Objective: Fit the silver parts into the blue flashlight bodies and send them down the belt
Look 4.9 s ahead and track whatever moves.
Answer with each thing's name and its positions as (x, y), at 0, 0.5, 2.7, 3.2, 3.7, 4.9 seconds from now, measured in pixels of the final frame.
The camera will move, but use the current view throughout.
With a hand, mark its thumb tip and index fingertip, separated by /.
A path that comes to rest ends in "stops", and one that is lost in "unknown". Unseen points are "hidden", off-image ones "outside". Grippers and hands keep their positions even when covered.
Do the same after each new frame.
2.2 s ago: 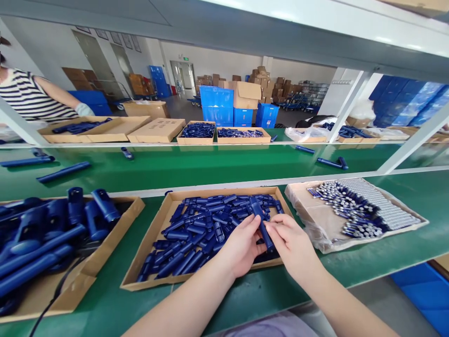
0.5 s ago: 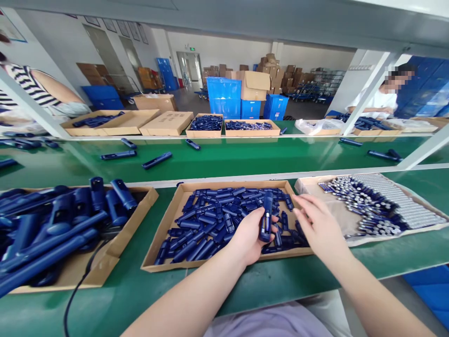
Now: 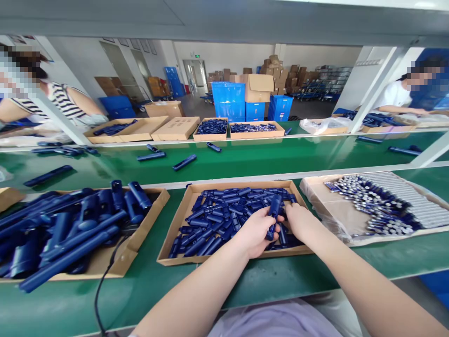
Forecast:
blue flashlight body: (273, 216) (275, 212) (242, 155) stops
blue flashlight body: (184, 162) (184, 162) (279, 151) (297, 216) (273, 212) (280, 216)
left hand: (280, 222)/(282, 213) (277, 208)/(280, 205) (281, 160)/(277, 158) (290, 205)/(304, 216) (272, 204)/(280, 202) (276, 208)/(278, 209)
right hand: (289, 215)/(286, 213) (290, 213)/(289, 206) (347, 247)/(339, 233) unknown

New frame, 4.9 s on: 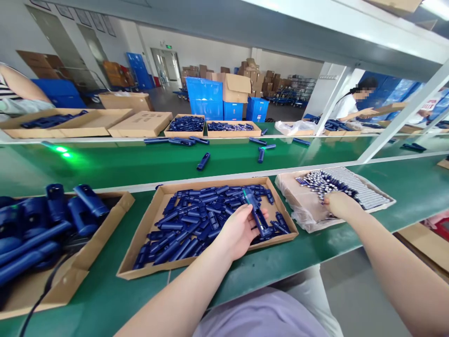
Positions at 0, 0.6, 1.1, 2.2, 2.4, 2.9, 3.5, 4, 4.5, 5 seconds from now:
blue flashlight body: (256, 212) (258, 216) (255, 213) (259, 216) (257, 218) (240, 205) (251, 212) (249, 209) (247, 207) (252, 207)
silver and purple battery: hidden hidden hidden (265, 217) (260, 224) (241, 213) (250, 221) hidden hidden hidden
blue battery cover: hidden hidden hidden hidden hidden hidden (261, 206) (254, 210) (252, 213) (251, 217)
left hand: (253, 205)/(255, 207) (258, 208)/(259, 211) (252, 204)/(259, 211) (259, 206)/(260, 211) (258, 207)/(262, 211) (244, 203)/(245, 205) (252, 204)/(255, 208) (253, 203)/(255, 204) (252, 202)/(252, 201) (253, 203)/(254, 198)
right hand: (326, 203)/(327, 206) (263, 227)/(259, 225) (338, 215)/(337, 216) (266, 220)/(264, 217) (266, 227)/(262, 218) (272, 202)/(267, 203) (267, 206)/(261, 202) (255, 211)/(256, 205) (250, 218)/(256, 208) (256, 214)/(253, 207)

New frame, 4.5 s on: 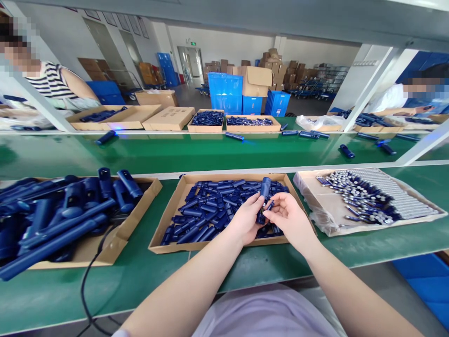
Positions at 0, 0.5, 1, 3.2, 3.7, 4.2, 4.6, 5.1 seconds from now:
blue flashlight body: (263, 200) (268, 201) (268, 201) (240, 157) stops
blue flashlight body: (129, 183) (129, 183) (129, 183) (108, 184) (250, 161) (279, 210) (274, 206) (270, 202)
silver and purple battery: hidden hidden hidden hidden hidden hidden (281, 215) (270, 212)
left hand: (268, 196)/(268, 195) (269, 197)/(270, 193) (268, 197)/(271, 192) (134, 185)/(121, 184) (231, 152)/(226, 154) (275, 195)/(284, 200) (270, 192)/(278, 192) (265, 190)/(273, 190)
right hand: (265, 212)/(272, 202) (272, 208)/(269, 201) (274, 207)/(270, 202) unknown

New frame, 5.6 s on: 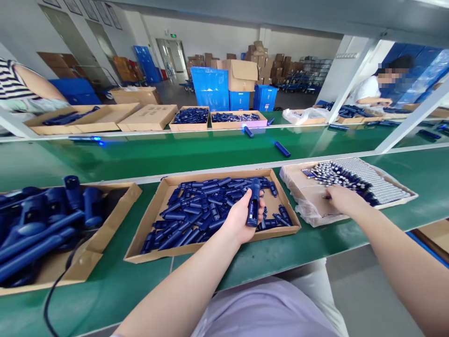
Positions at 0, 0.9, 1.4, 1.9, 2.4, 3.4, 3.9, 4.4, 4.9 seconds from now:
blue battery cover: hidden hidden hidden hidden hidden hidden (277, 217) (274, 195) (263, 205)
right hand: (334, 196)/(330, 197) (277, 199)/(271, 195) unknown

